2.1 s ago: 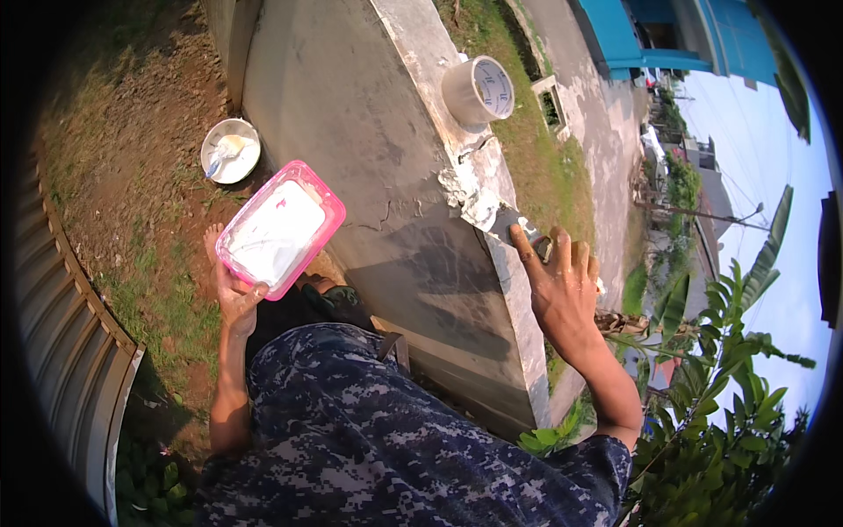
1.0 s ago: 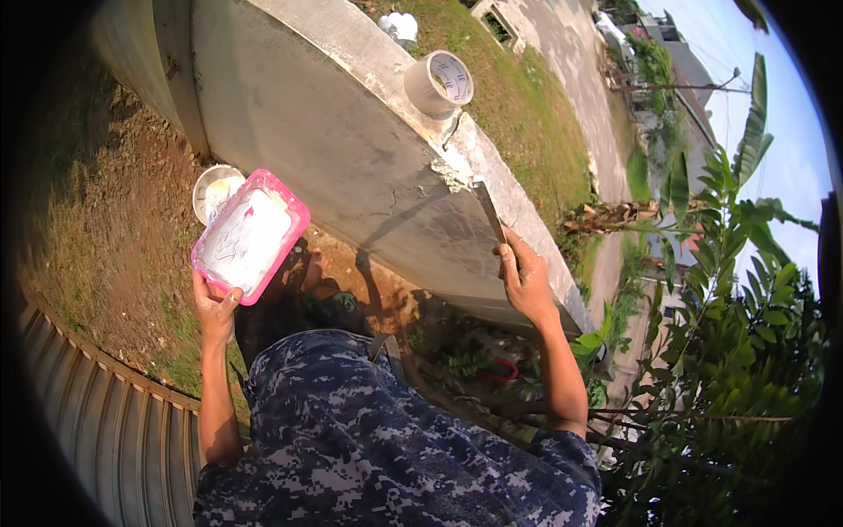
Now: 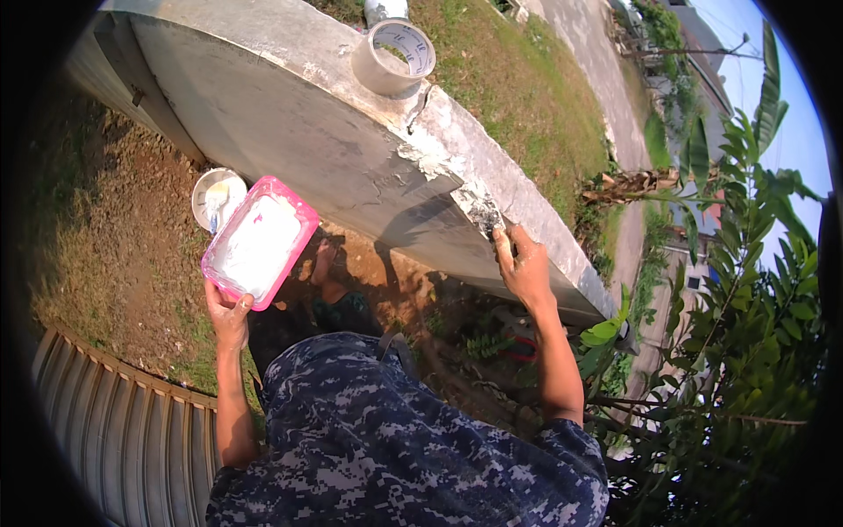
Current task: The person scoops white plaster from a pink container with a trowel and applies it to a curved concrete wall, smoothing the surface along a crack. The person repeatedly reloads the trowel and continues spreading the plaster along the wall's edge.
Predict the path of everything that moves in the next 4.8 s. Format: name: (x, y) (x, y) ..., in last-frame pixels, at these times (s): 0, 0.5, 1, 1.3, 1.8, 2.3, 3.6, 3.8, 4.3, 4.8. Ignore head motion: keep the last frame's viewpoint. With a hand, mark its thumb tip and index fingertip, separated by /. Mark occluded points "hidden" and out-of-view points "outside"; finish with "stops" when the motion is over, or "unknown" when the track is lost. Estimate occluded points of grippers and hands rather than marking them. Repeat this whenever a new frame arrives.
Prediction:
pink plastic container of plaster: (259, 242) (257, 248) (262, 243) (261, 252) (277, 256) (253, 252) (212, 224) (227, 214) (238, 223) (190, 235)
metal trowel (putty knife): (491, 224) (494, 207) (457, 220) (444, 179) (465, 165) (457, 169) (432, 212) (421, 216) (362, 174) (342, 205)
left hand: (248, 296)/(220, 260) (246, 303)/(216, 266) (254, 297)/(223, 261) (260, 303)/(227, 273) (283, 306)/(245, 278) (254, 304)/(223, 279) (193, 282)/(165, 232) (207, 270)/(176, 220) (215, 275)/(187, 214) (163, 287)/(142, 222)
right hand: (494, 232)/(500, 237) (501, 223)/(512, 221) (472, 232)/(484, 227) (465, 176)/(487, 176) (490, 168)/(501, 163) (461, 183)/(476, 185) (432, 224)/(438, 229) (416, 222)/(418, 223) (352, 179)/(350, 191) (335, 208)/(335, 216)

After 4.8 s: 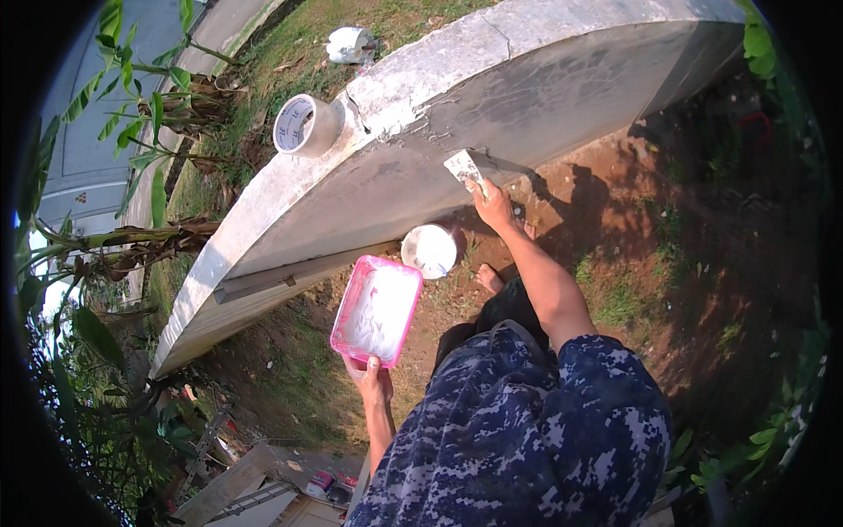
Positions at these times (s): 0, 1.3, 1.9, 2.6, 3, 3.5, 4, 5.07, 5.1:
pink plastic container of plaster: (377, 311) (370, 334) (372, 323) (362, 324) (374, 323) (377, 322) (377, 313) (363, 321) (362, 323)
metal trowel (putty knife): (473, 178) (420, 156) (429, 173) (437, 170) (349, 173) (362, 167) (421, 173) (416, 332) (416, 334)
left hand: (374, 356)/(346, 331) (368, 381)/(342, 351) (368, 372)/(341, 340) (357, 370)/(337, 342) (367, 365)/(345, 333) (372, 366)/(350, 338) (379, 356)/(355, 331) (403, 376)/(332, 329) (404, 380)/(333, 332)
right hand: (469, 185)/(480, 188) (398, 155)/(426, 143) (402, 179)/(433, 162) (408, 175)/(443, 156) (323, 193)/(368, 154) (340, 184)/(381, 148) (411, 181)/(413, 183) (417, 341)/(431, 322) (417, 345)/(432, 326)

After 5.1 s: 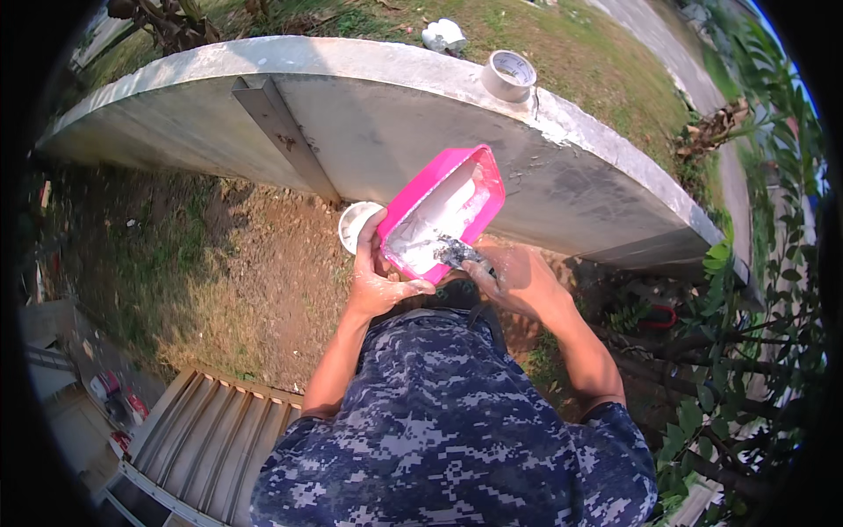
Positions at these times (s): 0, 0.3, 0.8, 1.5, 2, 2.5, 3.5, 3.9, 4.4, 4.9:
pink plastic container of plaster: (440, 216) (431, 214) (391, 206) (422, 209) (415, 190) (405, 178) (401, 175) (454, 143) (479, 122) (452, 133)
metal trowel (putty knife): (466, 257) (466, 268) (591, 128) (572, 124) (583, 119) (608, 122) (587, 120) (567, 127) (524, 141) (596, 118)
left hand: (433, 290)/(385, 205) (426, 289)/(375, 209) (390, 260)/(346, 219) (451, 256)/(393, 254) (435, 236)/(378, 232) (415, 226)/(365, 218) (413, 225)/(363, 219) (495, 209)/(396, 186) (534, 201)/(442, 156) (491, 197)/(402, 179)
right hand: (472, 264)/(478, 260) (460, 272)/(466, 277) (595, 150)/(591, 130) (599, 137)/(570, 116) (602, 133)/(584, 112) (621, 134)/(605, 116) (606, 133)/(587, 114) (589, 135)/(574, 128) (547, 140)/(548, 141) (603, 114)/(602, 132)

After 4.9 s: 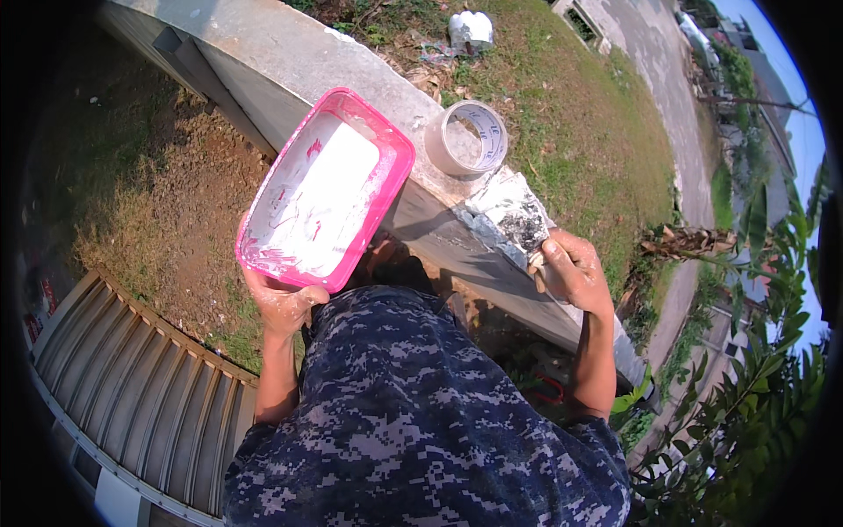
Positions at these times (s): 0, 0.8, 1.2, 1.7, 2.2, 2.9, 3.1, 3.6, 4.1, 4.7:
pink plastic container of plaster: (325, 190) (305, 202) (302, 202) (290, 201) (289, 201) (280, 201) (281, 199) (277, 206) (271, 215) (275, 224)
metal trowel (putty knife): (529, 237) (513, 237) (513, 226) (505, 235) (503, 232) (511, 229) (525, 213) (540, 219) (539, 211) (525, 228)
left hand: (319, 302)/(257, 222) (289, 301)/(248, 246) (285, 299)/(244, 245) (274, 298)/(232, 249) (270, 296)/(229, 247) (263, 295)/(223, 248) (260, 295)/(223, 247) (261, 301)/(221, 256) (260, 309)/(222, 265) (265, 319)/(226, 278)
right hand: (541, 240)/(529, 256) (526, 262)/(515, 229) (533, 260)/(516, 222) (513, 263)/(509, 232) (516, 261)/(509, 228) (524, 257)/(518, 229) (534, 234)/(530, 207) (541, 237)/(538, 209) (546, 233)/(543, 227) (527, 223)/(537, 246)

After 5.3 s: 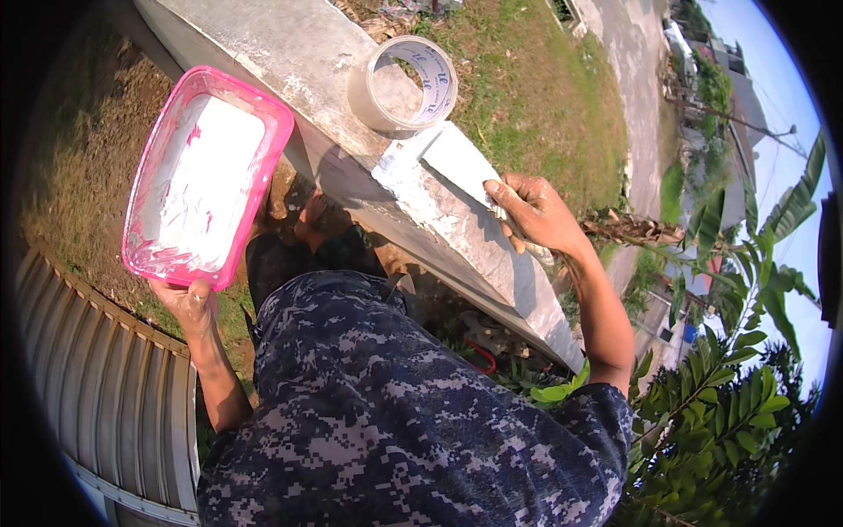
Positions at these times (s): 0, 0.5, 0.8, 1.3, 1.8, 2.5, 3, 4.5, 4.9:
pink plastic container of plaster: (208, 178) (206, 180) (205, 175) (208, 168) (222, 161) (225, 171) (239, 168) (205, 127) (207, 80)
metal trowel (putty knife): (483, 188) (485, 183) (484, 187) (507, 245) (510, 232) (519, 251) (455, 218) (412, 205) (407, 149)
left hand: (192, 288)/(153, 238) (191, 291)/(150, 242) (186, 282)/(149, 230) (184, 274)/(146, 210) (187, 268)/(150, 192) (195, 272)/(161, 198) (202, 270)/(171, 187) (121, 213)/(147, 102) (107, 169)/(155, 49)
right hand: (486, 184)/(497, 213) (490, 179)/(503, 208) (496, 186)/(503, 217) (503, 237)/(514, 263) (513, 230)/(514, 258) (516, 240)/(518, 266) (429, 251)/(449, 216) (402, 191)/(425, 206) (392, 129)/(418, 155)

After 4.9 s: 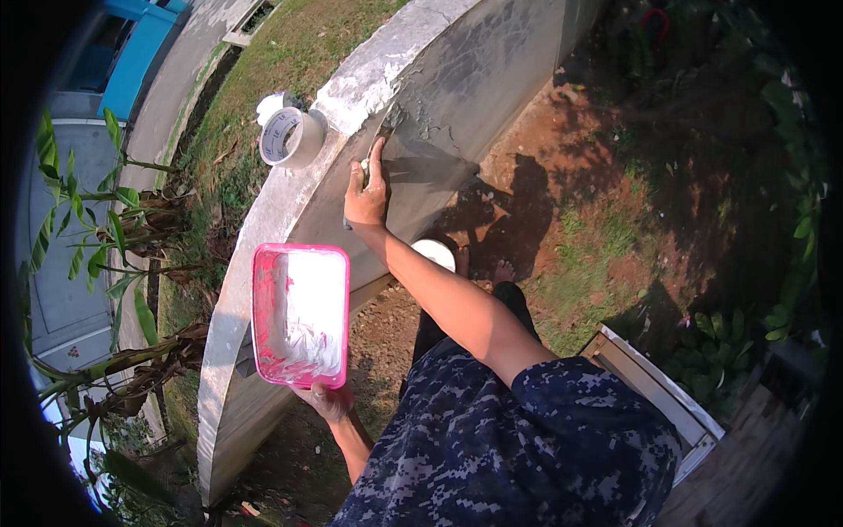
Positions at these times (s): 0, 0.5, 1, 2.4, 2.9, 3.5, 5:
pink plastic container of plaster: (300, 315) (309, 281) (311, 273) (331, 255) (343, 234) (340, 231) (503, 174)
metal trowel (putty knife): (375, 148) (412, 117) (397, 133) (428, 130) (461, 146) (450, 131) (541, 195)
left hand: (316, 385)/(282, 346) (306, 359)/(277, 313) (307, 350)/(279, 310) (319, 337)/(292, 299) (330, 316)/(306, 275) (336, 311)/(313, 272) (526, 252)/(452, 186)
right hand: (356, 166)/(382, 135) (392, 148)/(415, 109) (385, 181)/(402, 139) (454, 163)/(439, 127) (483, 182)/(476, 148) (469, 165)/(460, 135) (556, 189)/(545, 191)

